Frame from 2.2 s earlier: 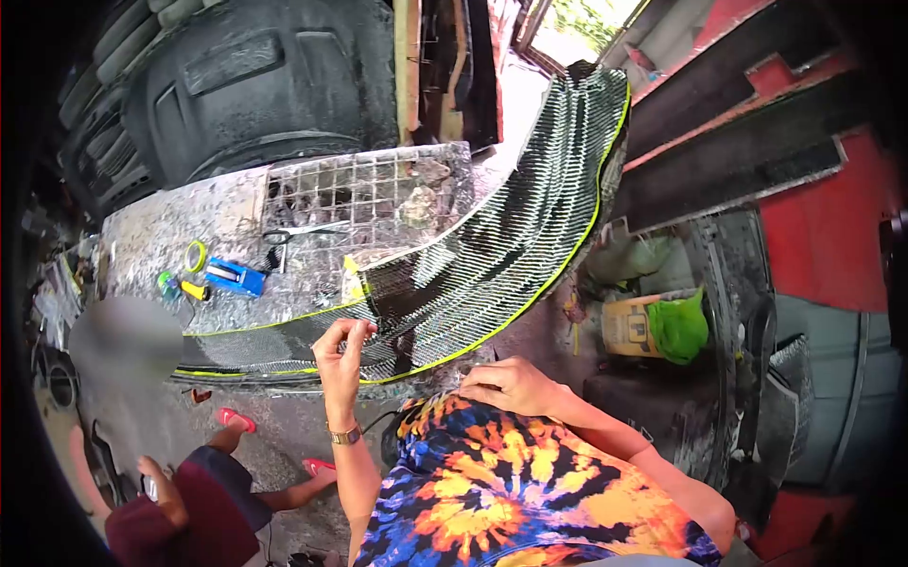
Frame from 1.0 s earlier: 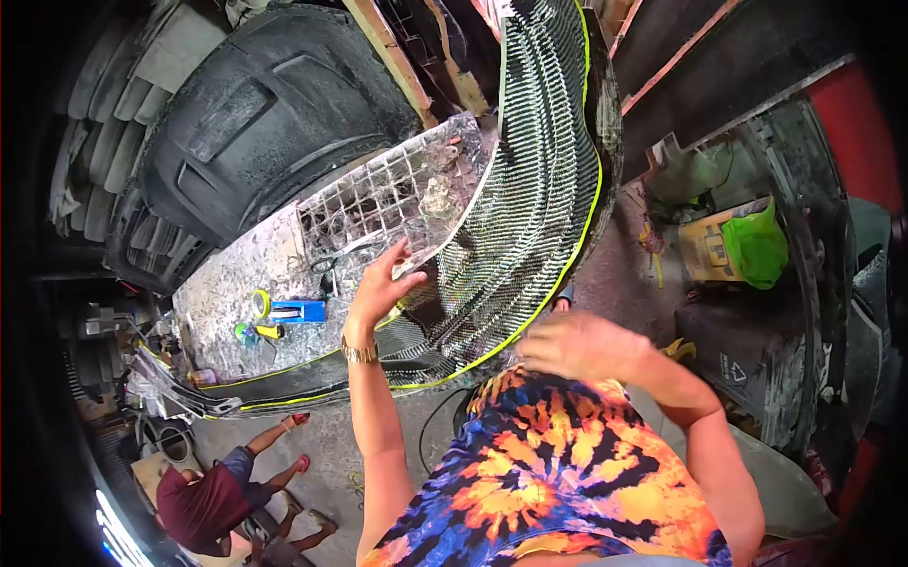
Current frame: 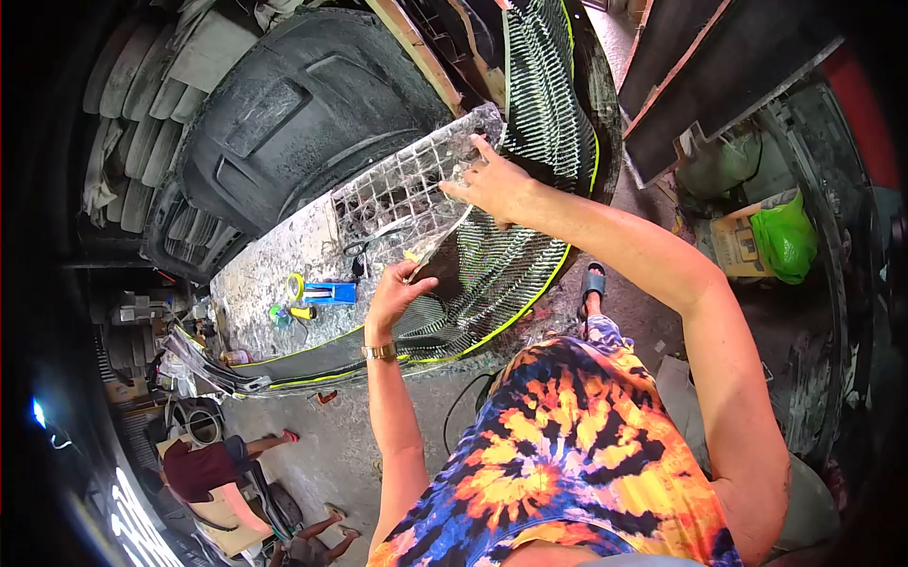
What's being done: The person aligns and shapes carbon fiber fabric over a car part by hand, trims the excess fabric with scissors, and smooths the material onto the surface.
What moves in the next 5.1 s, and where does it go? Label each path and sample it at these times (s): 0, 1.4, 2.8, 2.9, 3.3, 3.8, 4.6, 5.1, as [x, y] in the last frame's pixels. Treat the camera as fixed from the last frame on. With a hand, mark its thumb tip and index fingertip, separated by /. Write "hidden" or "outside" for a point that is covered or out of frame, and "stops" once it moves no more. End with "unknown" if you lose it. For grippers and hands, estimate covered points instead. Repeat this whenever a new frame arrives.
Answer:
right hand: [505, 226]/[443, 183] [507, 226]/[447, 189] [512, 222]/[486, 200] [514, 219]/[489, 199] [518, 215]/[495, 197] [516, 217]/[492, 197] [516, 223]/[492, 200] [513, 224]/[482, 197]

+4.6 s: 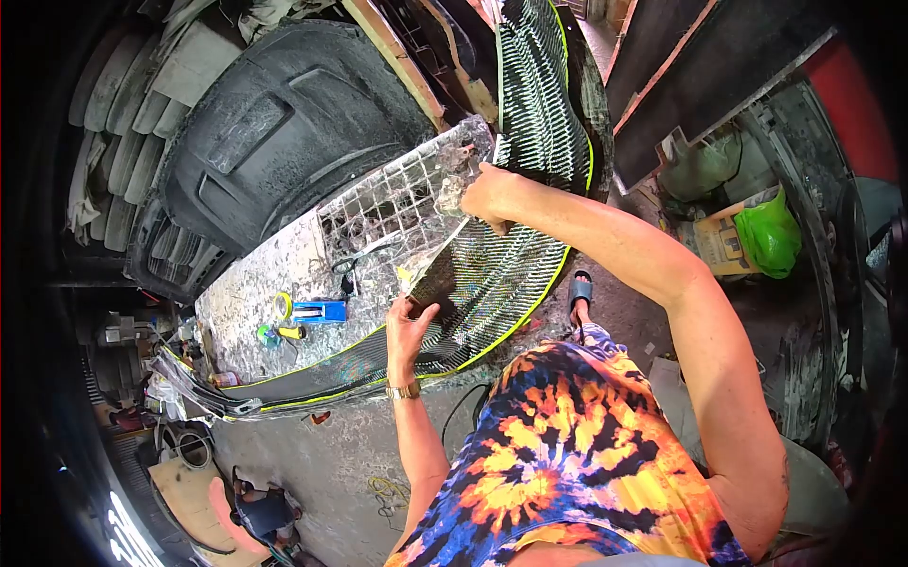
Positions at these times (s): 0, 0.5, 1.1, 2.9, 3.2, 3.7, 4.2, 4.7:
carbon fiber fabric sheet with yellow edge: [522, 238] [522, 240] [536, 195] [540, 183] [539, 182] [527, 225] stops
left hand: [435, 306]/[427, 301] [435, 308]/[426, 304] [512, 320]/[491, 279] [515, 300]/[488, 269] [517, 300]/[489, 268] [518, 301]/[491, 283] [508, 308]/[490, 271] [478, 412]/[474, 405]
right hand: [510, 235]/[485, 213] [507, 236]/[475, 210] [508, 302]/[499, 268] [518, 294]/[507, 271] [519, 295]/[508, 270] [521, 291]/[504, 273] [555, 435]/[534, 406] [585, 442]/[575, 430]

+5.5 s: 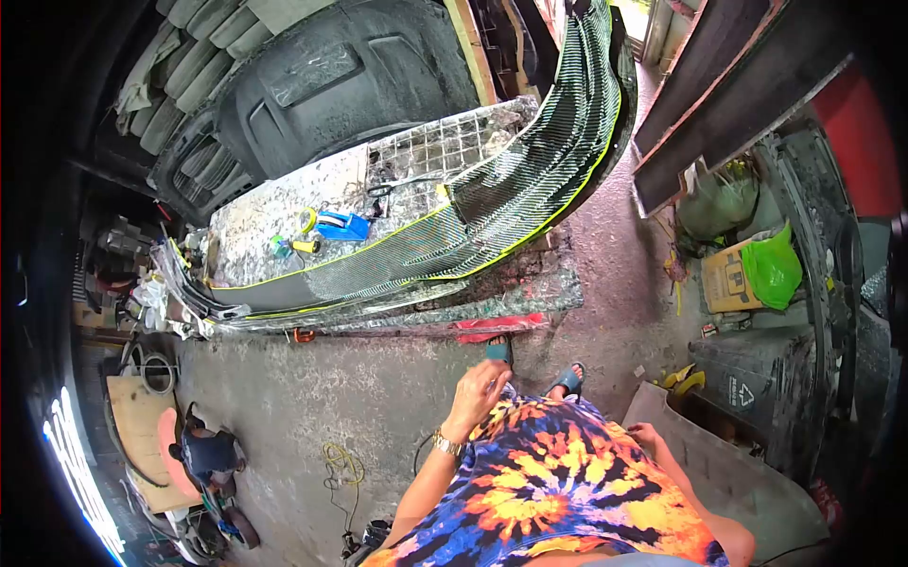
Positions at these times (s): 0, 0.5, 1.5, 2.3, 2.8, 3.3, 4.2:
left hand: [508, 374]/[503, 371] [481, 258]/[480, 223] [491, 274]/[505, 236] [544, 192]/[544, 153] [555, 178]/[548, 142] [557, 144]/[557, 118] [561, 126]/[554, 97]
right hand: [624, 434]/[622, 426] [584, 420]/[585, 414] [556, 434]/[559, 431] [570, 421]/[571, 418] [662, 332]/[661, 329] [650, 349]/[650, 347] [664, 343]/[662, 341]

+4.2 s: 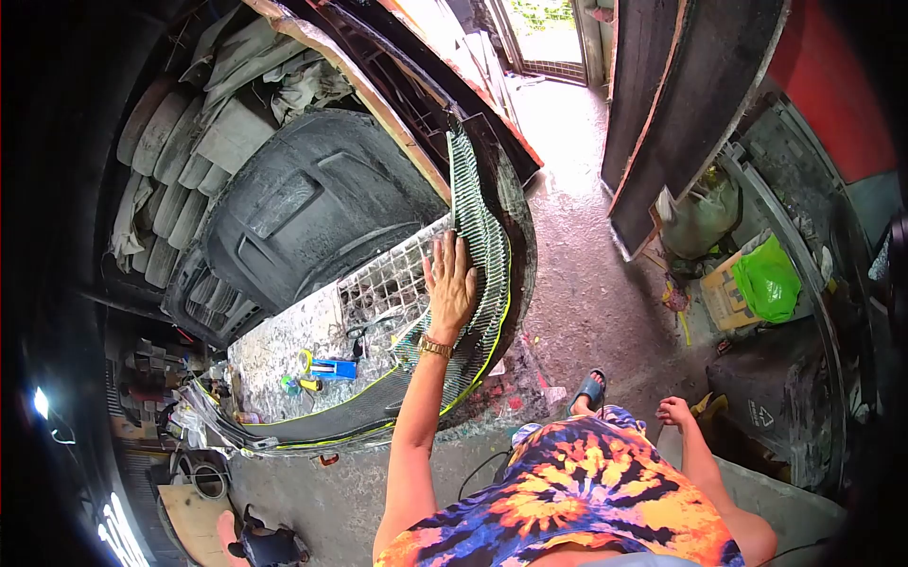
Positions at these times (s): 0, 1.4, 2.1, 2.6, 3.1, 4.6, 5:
left hand: [473, 268]/[458, 238] [471, 282]/[487, 247] [469, 316]/[487, 287] [475, 257]/[482, 230] [499, 245]/[489, 218] unknown
right hand: [659, 405]/[658, 402] [656, 423]/[656, 419] [626, 471]/[628, 468] [617, 477]/[619, 473] [615, 490]/[618, 485] [639, 465]/[641, 463] [641, 453]/[644, 450]

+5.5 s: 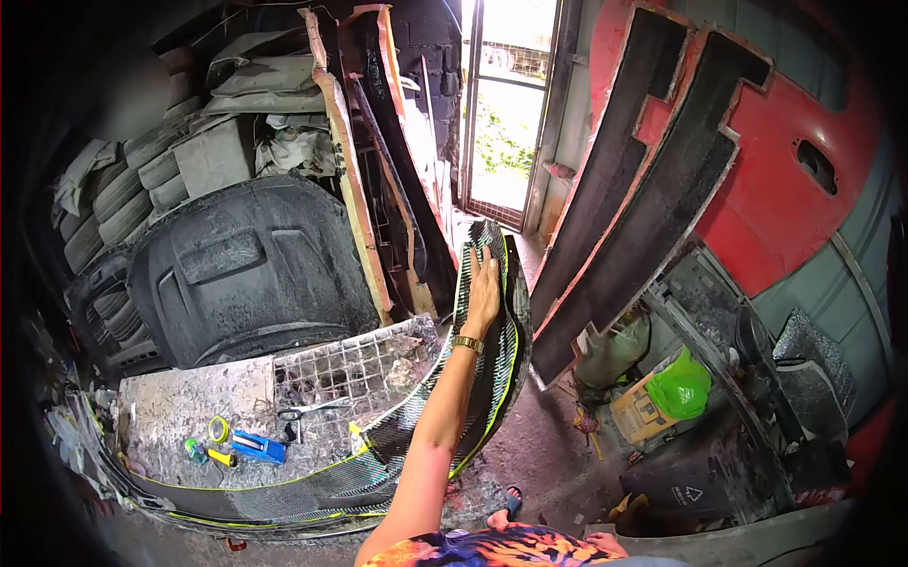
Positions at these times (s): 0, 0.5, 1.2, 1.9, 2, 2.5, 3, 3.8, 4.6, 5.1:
black-handled scissors: [305, 411] [305, 411] [305, 411] [305, 411] [305, 411] [322, 413] [266, 380] [539, 419] [565, 360] [563, 361]
left hand: [492, 260]/[483, 246] [496, 263]/[483, 244] [502, 272]/[485, 251] [303, 404]/[308, 422] [289, 412]/[285, 421] [319, 410]/[317, 400] [271, 383]/[267, 378] [550, 413]/[544, 399] [522, 329]/[507, 301] unknown
right hand: [584, 539]/[585, 538] [577, 538]/[577, 536] [576, 537]/[575, 535] [568, 531]/[566, 530] [571, 525]/[569, 524] outside [547, 517]/[547, 517] [530, 479]/[540, 445] [552, 385]/[585, 388] [554, 384]/[585, 388]

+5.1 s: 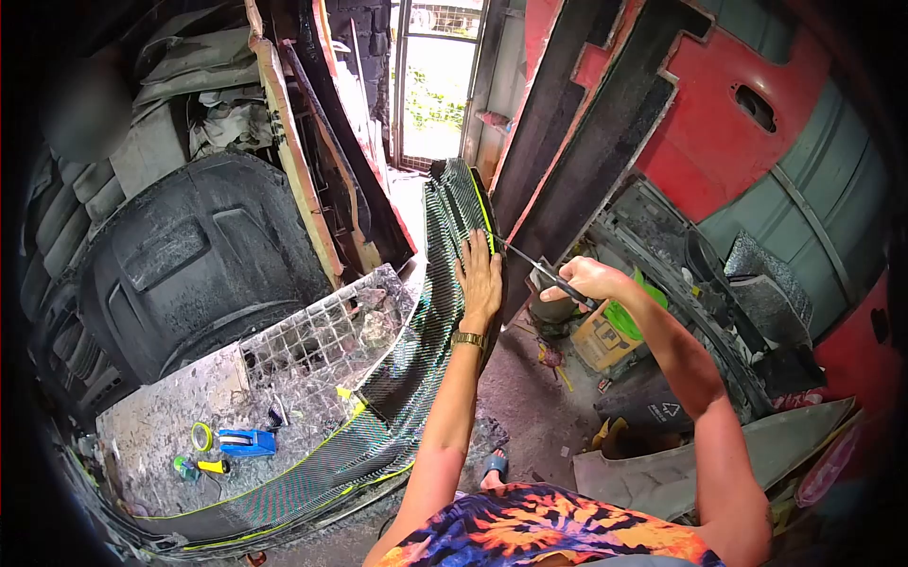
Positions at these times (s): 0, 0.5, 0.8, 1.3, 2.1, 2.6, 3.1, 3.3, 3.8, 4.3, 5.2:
black-handled scissors: [548, 275] [553, 275] [586, 304] [546, 433] [462, 435] [465, 443] [465, 443] [465, 443] [465, 443] [465, 443] hidden
right hand: [543, 298]/[570, 300] [550, 300]/[577, 304] [589, 335]/[598, 340] [541, 455]/[560, 454] [447, 468]/[470, 454] [535, 364]/[530, 343] [493, 311]/[483, 300] [496, 317]/[489, 302] [505, 328]/[482, 310] [499, 340]/[474, 328] [496, 349]/[470, 338]

